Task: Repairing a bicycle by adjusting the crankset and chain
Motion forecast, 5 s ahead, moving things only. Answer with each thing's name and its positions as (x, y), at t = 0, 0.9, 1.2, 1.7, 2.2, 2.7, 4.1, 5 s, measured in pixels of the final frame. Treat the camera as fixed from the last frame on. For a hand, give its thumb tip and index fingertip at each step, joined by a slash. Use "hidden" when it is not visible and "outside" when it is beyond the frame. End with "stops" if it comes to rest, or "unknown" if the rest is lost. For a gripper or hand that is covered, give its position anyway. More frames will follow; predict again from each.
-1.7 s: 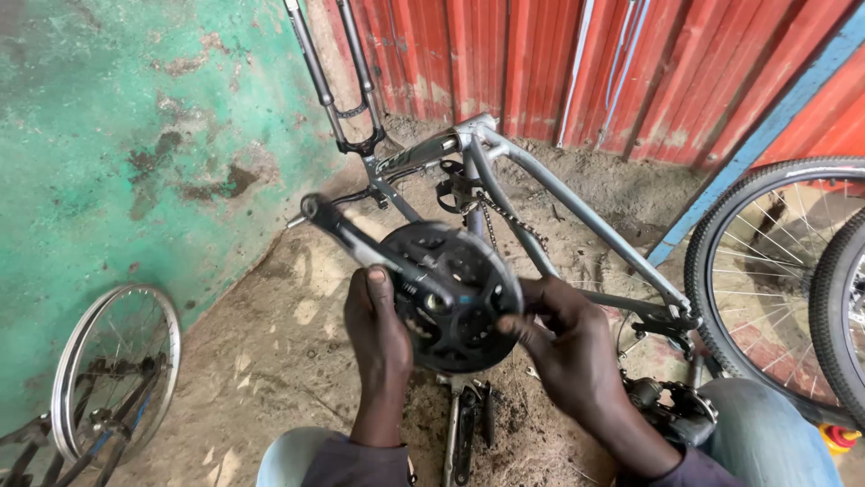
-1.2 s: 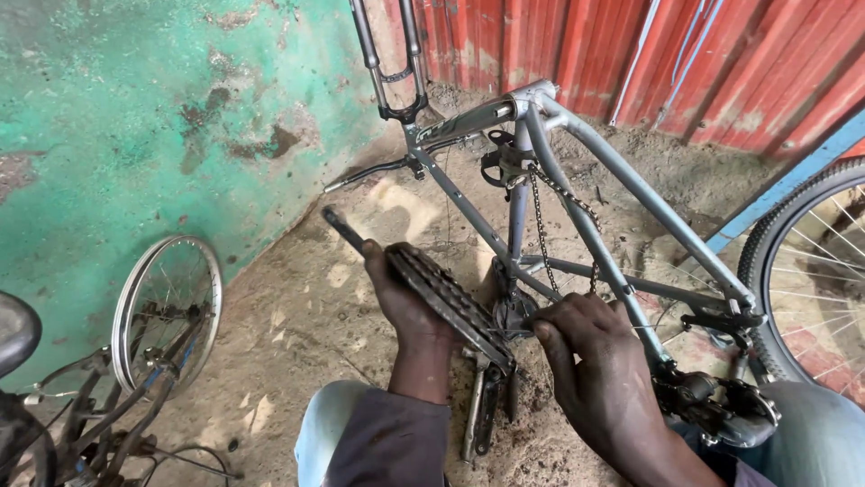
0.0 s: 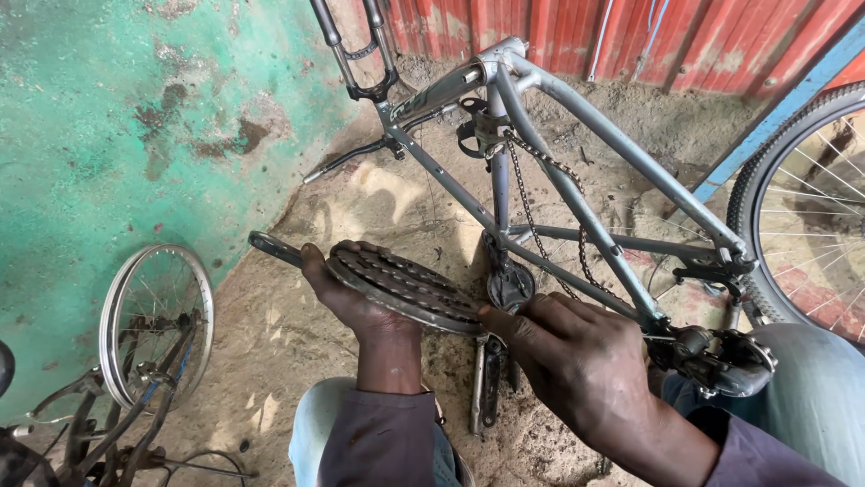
black crankset with chainrings and crank arm: (406, 285) (375, 293) (397, 296) (432, 288) (411, 303) (406, 295) (401, 294) (389, 292)
thin metal spoke: (476, 314) (472, 311) (480, 317) (496, 305) (485, 323) (472, 343) (486, 326) (500, 301)
left hand: (308, 252)/(343, 256) (270, 269)/(319, 262) (301, 262)/(340, 256) (353, 254)/(381, 247) (357, 259)/(373, 251) (331, 246)/(355, 242) (321, 264)/(334, 260) (298, 278)/(321, 275)
right hand: (514, 340)/(489, 315) (507, 331)/(487, 317) (502, 328)/(503, 323) (506, 314)/(500, 318) (663, 239)/(655, 232) (497, 359)/(492, 358) (516, 336)/(513, 330) (517, 316)/(507, 308)

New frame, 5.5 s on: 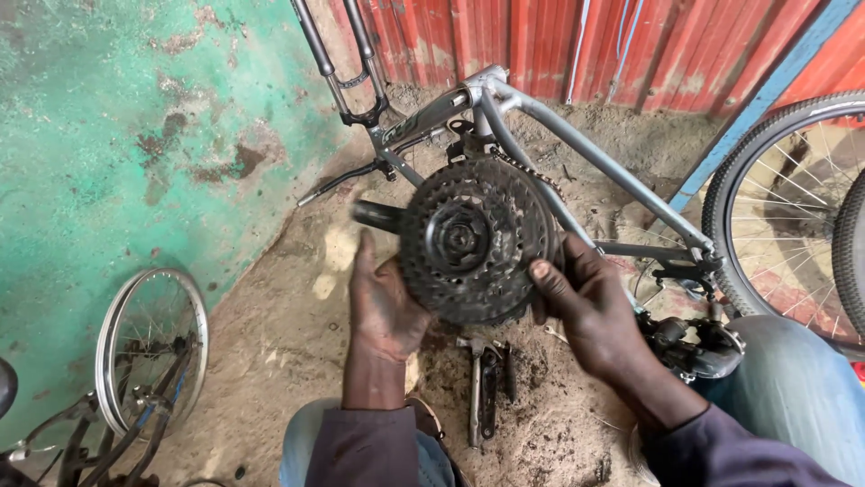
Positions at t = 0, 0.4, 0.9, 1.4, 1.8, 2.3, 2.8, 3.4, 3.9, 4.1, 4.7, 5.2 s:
black crankset with chainrings and crank arm: (473, 241) (444, 261) (397, 266) (411, 273) (422, 264) (400, 258) (418, 246) (465, 223) (460, 225) stops
thin metal spoke: (506, 291) (521, 281) (473, 319) (466, 320) (470, 311) (472, 314) (487, 273) (535, 238) (554, 225) (543, 237) stops
left hand: (356, 232)/(427, 228) (408, 229)/(457, 238) (399, 248)/(437, 245) (386, 278)/(416, 266) (375, 285)/(404, 268) (360, 270)/(398, 239) (363, 270)/(396, 237) (416, 237)/(444, 228) (410, 241)/(426, 228) (409, 242)/(420, 232) (411, 250)/(426, 227) (415, 253)/(430, 230)
right hand: (528, 265)/(520, 268) (530, 284)/(516, 284) (494, 327)/(487, 337) (481, 332)/(476, 340) (477, 328)/(467, 344) (497, 321)/(489, 313) (508, 282)/(510, 286) (548, 243)/(544, 249) (561, 223)/(569, 230) (548, 234)/(561, 244) (543, 236)/(562, 254) (541, 245)/(560, 258)

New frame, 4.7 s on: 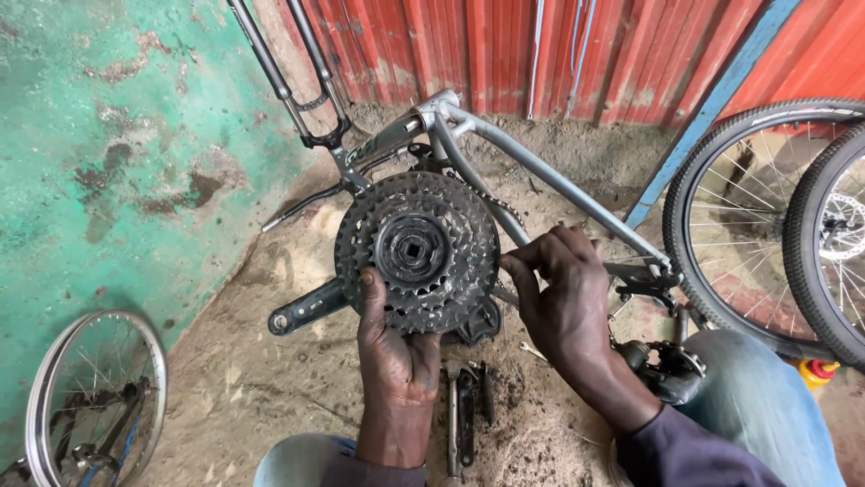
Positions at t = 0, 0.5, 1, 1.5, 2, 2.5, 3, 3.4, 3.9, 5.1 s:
black crankset with chainrings and crank arm: (415, 252) (418, 255) (421, 252) (422, 252) (421, 253) (412, 252) (402, 251) (406, 250) (403, 253) (393, 254)
thin metal spoke: (497, 261) (499, 261) (499, 256) (496, 260) (501, 254) (479, 286) (472, 290) (477, 279) (463, 303) (465, 302)
left hand: (367, 279)/(384, 254) (373, 281)/(389, 256) (371, 277)/(388, 252) (374, 267)/(388, 260) (374, 264)/(385, 256) (367, 270)/(377, 259) (359, 267)/(367, 255) (361, 266)/(372, 255) (365, 272)/(373, 260) (362, 268)/(363, 260)
right hand: (500, 258)/(520, 275) (499, 266)/(518, 278) (501, 260)/(523, 273) (497, 264)/(517, 274) (503, 258)/(523, 269) (480, 287)/(498, 297) (477, 287)/(493, 295) (479, 282)/(497, 290) (473, 296)/(489, 303) (466, 306)/(487, 312)

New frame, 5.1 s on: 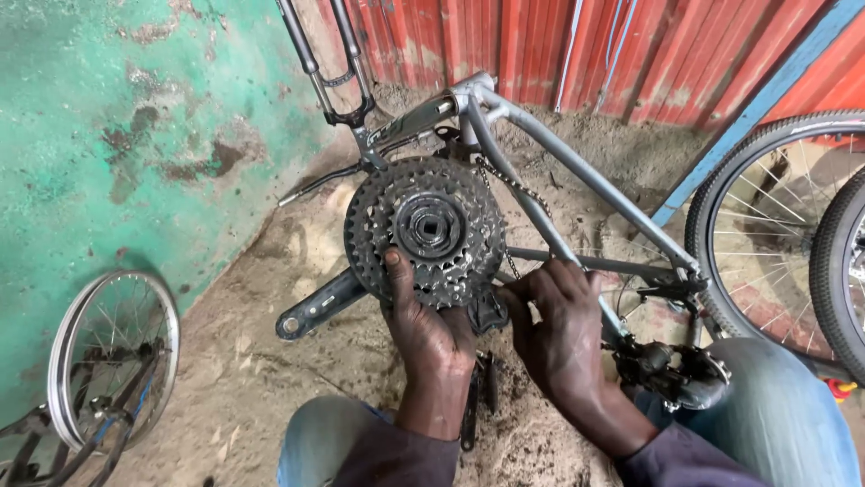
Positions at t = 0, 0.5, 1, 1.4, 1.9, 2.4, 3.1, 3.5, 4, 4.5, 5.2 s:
black crankset with chainrings and crank arm: (424, 233) (426, 229) (422, 231) (415, 225) (411, 225) (414, 223) (403, 223) (402, 224) (395, 223) (398, 227) (416, 220)
thin metal spoke: (493, 287) (496, 273) (488, 288) (480, 281) (486, 275) (485, 271) (485, 273) (482, 283) (473, 290) (467, 297) (459, 298)
left hand: (395, 245)/(393, 238) (397, 246)/(394, 239) (391, 244)/(389, 241) (392, 238)/(380, 236) (387, 236)/(371, 234) (392, 237)/(377, 237) (373, 235)/(366, 226) (373, 238)/(367, 233) (372, 236)/(363, 239) (372, 242)/(363, 242) (389, 236)/(384, 240)
right hand: (494, 291)/(515, 299) (502, 278)/(515, 286) (485, 286)/(506, 293) (477, 277)/(500, 285) (486, 274)/(504, 283) (487, 274)/(503, 285) (489, 280)/(506, 286) (491, 281)/(504, 288) (482, 293)/(494, 303) (477, 297)/(486, 312) (475, 300)/(487, 306)

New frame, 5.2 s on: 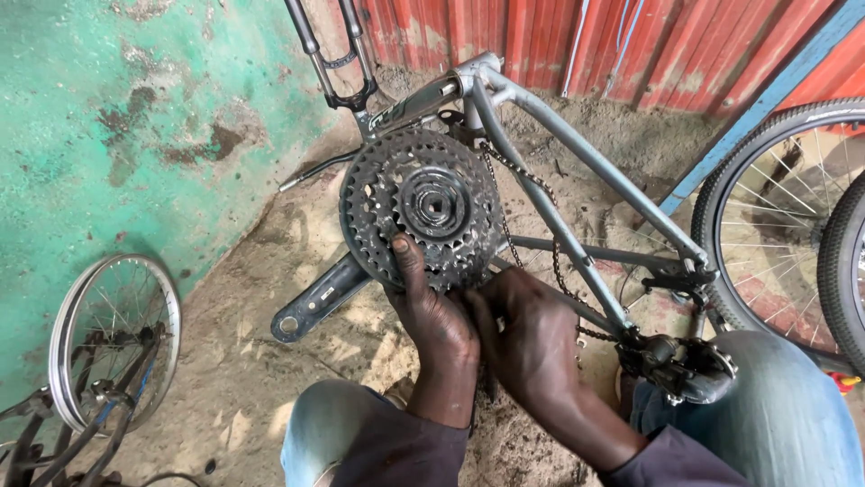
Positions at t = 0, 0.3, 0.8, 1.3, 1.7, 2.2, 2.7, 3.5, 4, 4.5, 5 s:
black crankset with chainrings and crank arm: (422, 211) (415, 211) (413, 210) (420, 210) (422, 217) (423, 217) (443, 222) (437, 226) (472, 234) (493, 241) (444, 236)
thin metal spoke: (465, 289) (481, 278) (477, 284) (482, 283) (477, 288) (526, 265) (523, 256) (501, 286) (562, 238) (539, 257) (516, 275)
left hand: (395, 228)/(390, 232) (387, 231)/(383, 226) (387, 229)/(382, 230) (394, 229)/(384, 228) (395, 232)/(388, 235) (384, 245)/(396, 218) (398, 244)/(411, 226) (395, 239)/(406, 225) (421, 233)/(435, 217) (439, 248)/(467, 220) (381, 239)/(406, 199)
right hand: (481, 292)/(493, 297) (493, 283)/(504, 296) (485, 287)/(499, 303) (490, 290)/(503, 302) (486, 299)/(502, 310) (543, 282)/(542, 284) (542, 274)/(537, 267) (515, 282)/(519, 289) (564, 261)/(558, 265) (546, 266)/(520, 268) (538, 291)/(526, 288)

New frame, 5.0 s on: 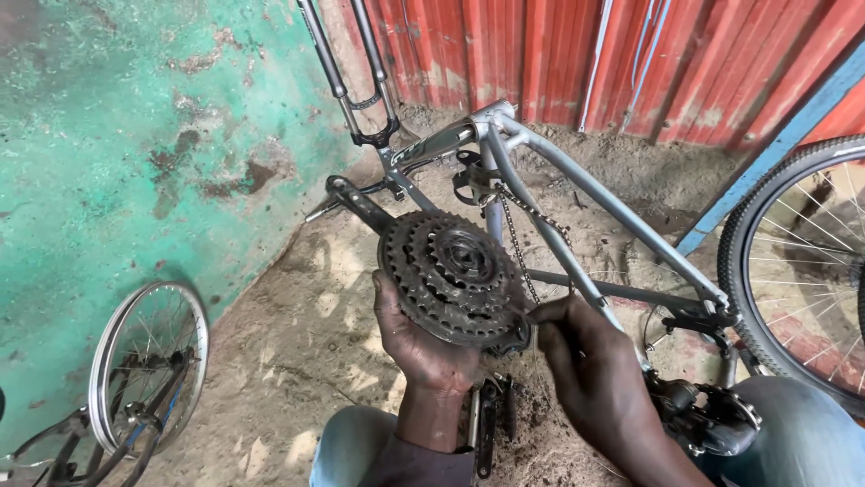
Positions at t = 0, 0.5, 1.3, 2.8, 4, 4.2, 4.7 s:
black crankset with chainrings and crank arm: (450, 277) (455, 299) (442, 283) (425, 281) (415, 280) (429, 284) (400, 273)
thin metal spoke: (523, 317) (495, 336) (493, 330) (492, 319) (471, 309) (477, 310) (490, 307)
left hand: (387, 279)/(413, 240) (418, 282)/(431, 263) (414, 273)/(435, 243) (383, 262)/(401, 256) (397, 275)/(394, 242) (414, 271)/(386, 247) (401, 270)/(344, 248)
right hand: (545, 334)/(533, 330) (517, 352)/(510, 341) (517, 356)/(509, 339) (525, 330)/(508, 323) (509, 348)/(483, 315) (506, 348)/(486, 310) (527, 324)/(506, 308)

